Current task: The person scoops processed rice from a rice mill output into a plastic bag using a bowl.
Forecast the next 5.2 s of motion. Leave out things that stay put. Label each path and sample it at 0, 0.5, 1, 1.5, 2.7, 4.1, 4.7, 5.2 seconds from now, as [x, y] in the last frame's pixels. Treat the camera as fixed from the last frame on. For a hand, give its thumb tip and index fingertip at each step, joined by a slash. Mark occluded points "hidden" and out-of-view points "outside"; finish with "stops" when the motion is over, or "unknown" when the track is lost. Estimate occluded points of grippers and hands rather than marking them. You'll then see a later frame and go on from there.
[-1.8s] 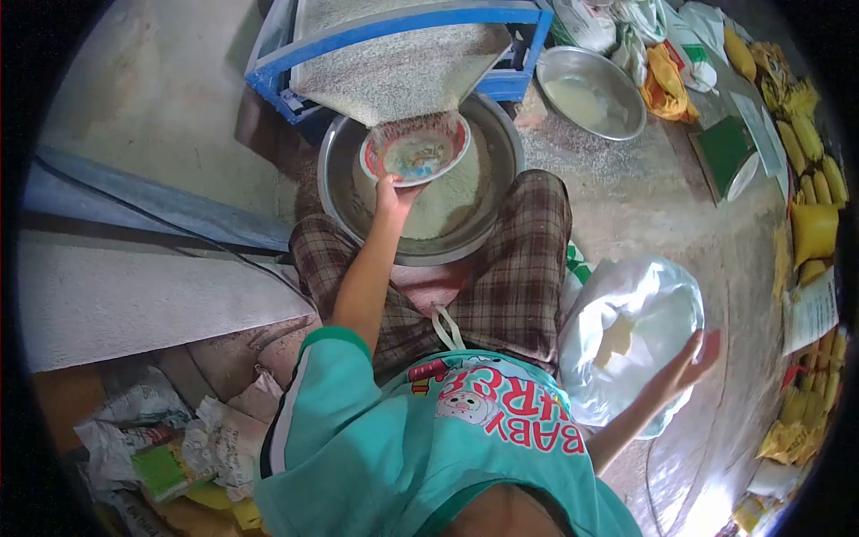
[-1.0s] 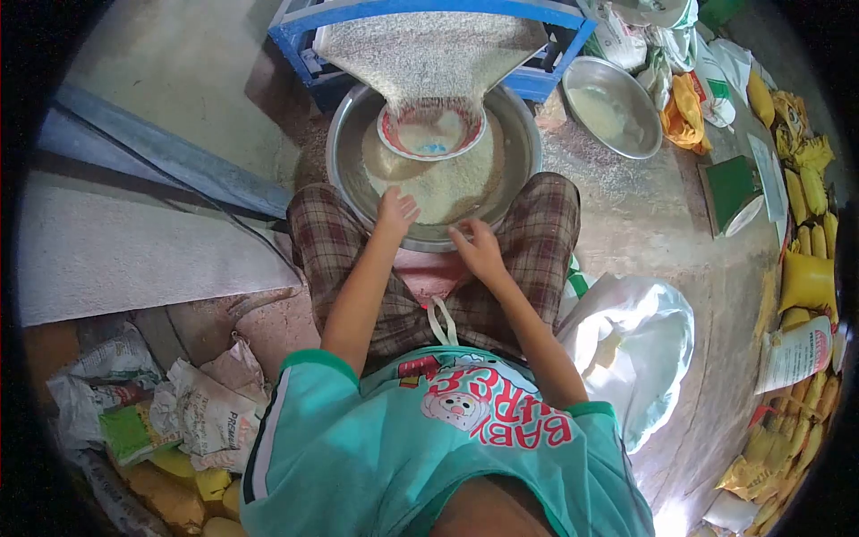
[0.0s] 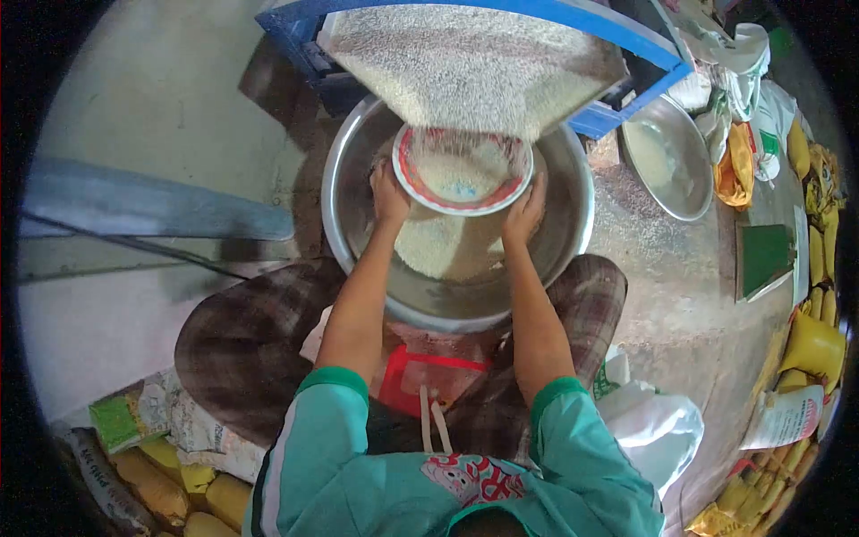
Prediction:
left hand: [395, 168]/[387, 156] [442, 203]/[462, 200] [443, 173]/[468, 162] [394, 195]/[385, 185] [448, 226]/[471, 220] [453, 191]/[474, 187] [434, 201]/[423, 192] [447, 213]/[447, 208]
right hand: [528, 188]/[542, 174] [503, 214]/[485, 201] [517, 183]/[494, 167] [538, 194]/[540, 190] [504, 241]/[485, 221] [506, 207]/[488, 189] [511, 212]/[510, 202] [498, 222]/[483, 209]

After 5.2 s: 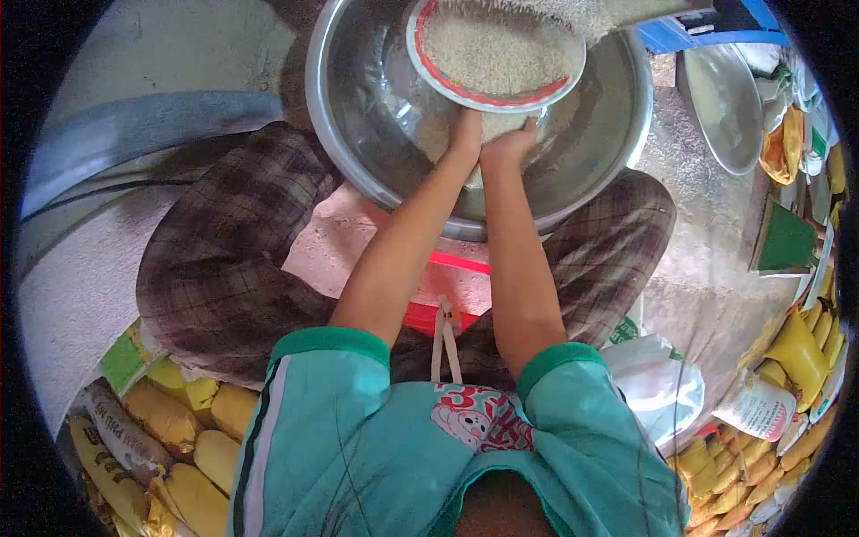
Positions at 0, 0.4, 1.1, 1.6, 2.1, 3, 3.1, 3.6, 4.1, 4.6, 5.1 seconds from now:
red-rimmed patterned bowl: [495, 52] [495, 52] [486, 46] [495, 54] [483, 53] [583, 234] [625, 319] [651, 448] [655, 468] [648, 512] [702, 442]
white plastic-lined rice bag: [652, 389] [652, 389] [652, 389] [652, 389] [652, 389] [652, 389] [652, 389] [615, 410] [618, 418] [549, 443] [612, 390]
left hand: [474, 95]/[473, 89] [474, 111]/[508, 102] [555, 64]/[554, 38] [414, 11]/[389, 1] [385, 27]/[417, 24] [430, 354]/[500, 217] [515, 435]/[581, 314] [651, 457]/[663, 427] [635, 479]/[683, 449] [602, 508]/[646, 524] [645, 523]/[686, 453]
right hand: [536, 115]/[518, 96] [561, 142]/[537, 103] [557, 77]/[539, 74] [544, 80]/[532, 80] [559, 86]/[540, 82] [689, 464]/[705, 446] [664, 480]/[671, 469] [619, 461]/[609, 466] [627, 471]/[614, 473] [624, 474]/[613, 475] [608, 389]/[617, 392]

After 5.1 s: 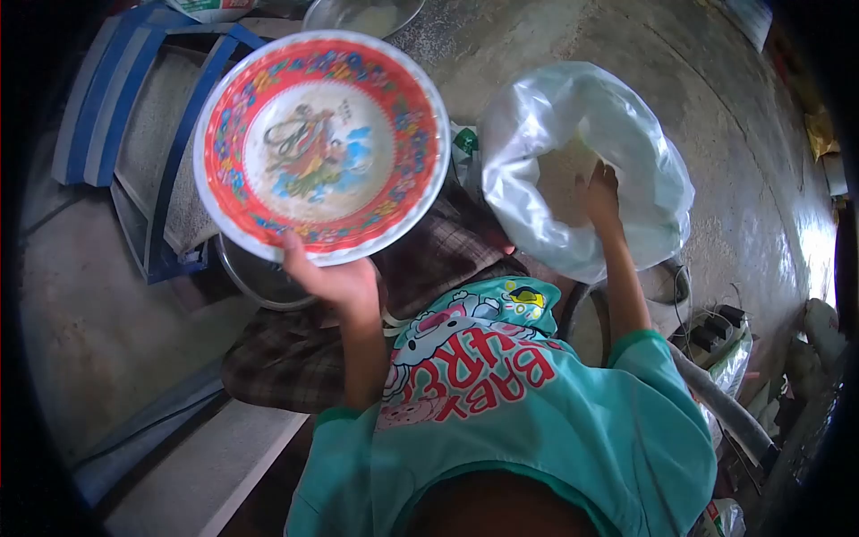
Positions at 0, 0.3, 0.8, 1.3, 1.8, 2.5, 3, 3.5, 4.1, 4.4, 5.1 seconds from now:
red-rimmed patterned bowl: [322, 148] [259, 188] [301, 212] [273, 202] stops
white plastic-lined rice bag: [585, 172] [607, 180] [612, 184] [607, 183] [611, 180] [596, 163] [585, 167] [605, 221] [589, 204] [610, 197] [619, 217]
left hand: [285, 233]/[273, 197] [233, 267]/[236, 230] [304, 247]/[302, 229] [282, 228]/[278, 218] [257, 231]/[263, 234] [515, 116]/[502, 107] [480, 134]/[461, 110] [552, 128]/[547, 98] [529, 137]/[494, 89] [554, 241]/[562, 215] [593, 203]/[603, 197]
right hand: [576, 177]/[595, 165] [554, 174]/[576, 156] [554, 156]/[567, 153] [607, 164]/[610, 162] [654, 219]/[685, 244] [673, 242]/[671, 228] [693, 212]/[701, 197] [658, 316]/[680, 282] [657, 230]/[732, 179] [666, 158]/[700, 133] [649, 201]/[661, 162]

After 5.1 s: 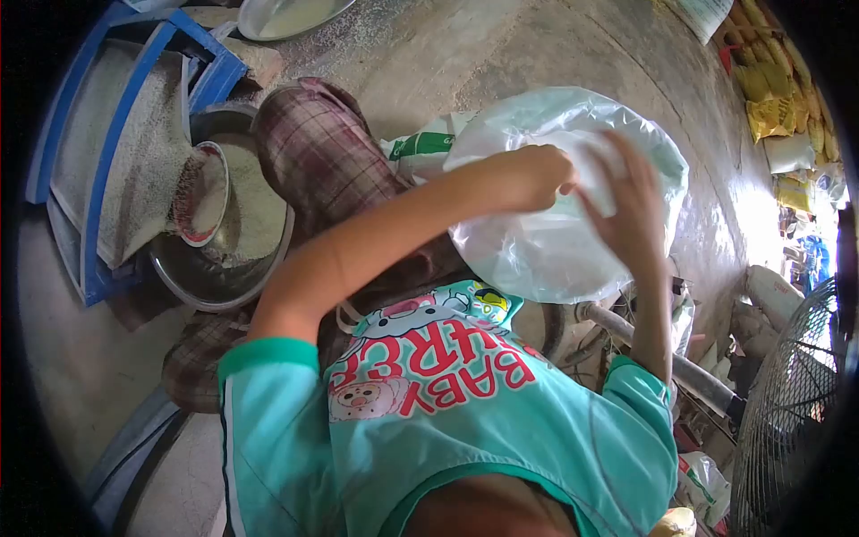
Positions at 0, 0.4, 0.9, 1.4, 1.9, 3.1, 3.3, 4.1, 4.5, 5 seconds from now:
white plastic-lined rice bag: [566, 195] [538, 163] [546, 178] [537, 168] [538, 139] stops
left hand: [539, 182]/[549, 176] [492, 128]/[493, 110] [501, 226]/[481, 220] [489, 127]/[476, 117] [381, 185]/[401, 160] [232, 221]/[234, 220] [247, 204]/[247, 205] [266, 209]/[266, 215] [265, 211]/[268, 215] [262, 214]/[260, 216]
right hand: [596, 179]/[609, 143] [572, 213]/[584, 206] [591, 150]/[595, 120] [563, 188]/[562, 180] [557, 161]/[544, 145] [237, 195]/[248, 196] [241, 190]/[258, 192] [249, 199]/[264, 198] [247, 194]/[263, 206] [248, 205]/[264, 211]

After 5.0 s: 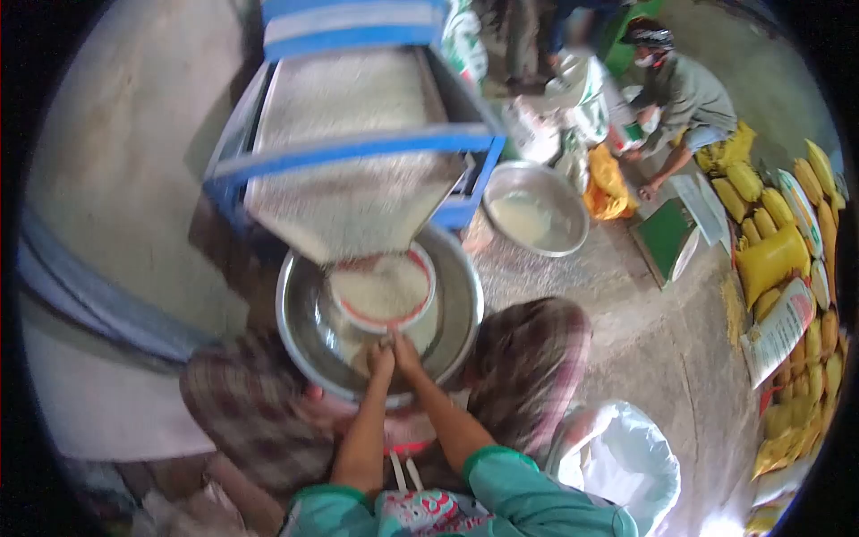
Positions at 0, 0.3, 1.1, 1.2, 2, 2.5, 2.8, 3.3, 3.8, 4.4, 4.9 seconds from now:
large steel basin: [380, 313] [380, 313] [380, 313] [380, 313] [378, 314] [377, 316] [376, 314] [367, 321] [367, 324] [365, 322] [356, 320]
left hand: [389, 342]/[382, 339] [388, 340]/[382, 342] [386, 328]/[395, 334] [384, 326]/[387, 330] [301, 343]/[275, 322] [292, 332]/[271, 310] [290, 326]/[271, 308] [282, 331]/[262, 319] [312, 320]/[294, 307] [274, 315]/[258, 294] [264, 312]/[246, 294]
right hand: [394, 329]/[390, 341] [390, 329]/[391, 341] [395, 325]/[392, 339] [394, 324]/[392, 334] [469, 317]/[477, 317] [467, 322]/[483, 313] [459, 323]/[476, 318] [459, 303]/[470, 311] [451, 294]/[486, 299] [450, 303]/[456, 306] [448, 303]/[443, 312]

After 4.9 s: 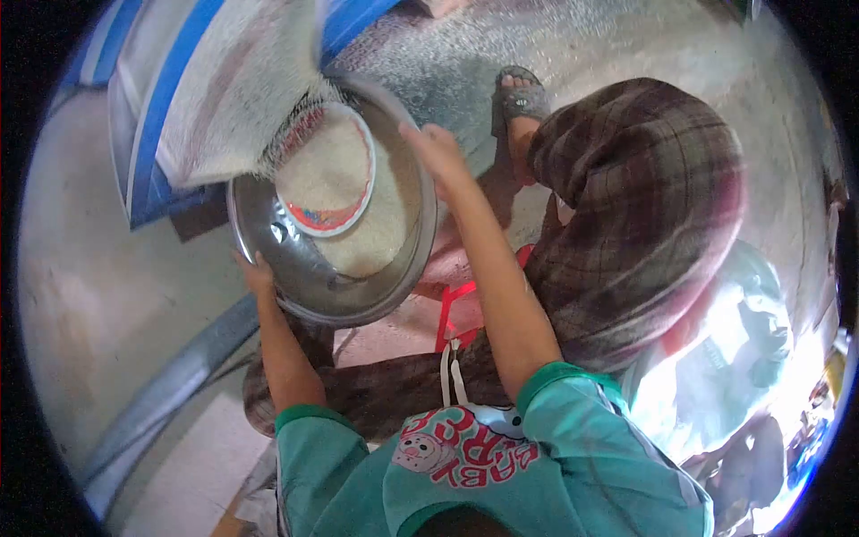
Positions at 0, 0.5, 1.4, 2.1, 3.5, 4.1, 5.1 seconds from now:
large steel basin: [333, 199] [337, 213] [343, 216] [344, 194] stops
right hand: [412, 123]/[419, 134] [416, 149]/[411, 155] [384, 123]/[370, 136] [403, 91]/[395, 113] [411, 134]/[429, 120] [408, 137]/[426, 124] [400, 152]/[422, 133]

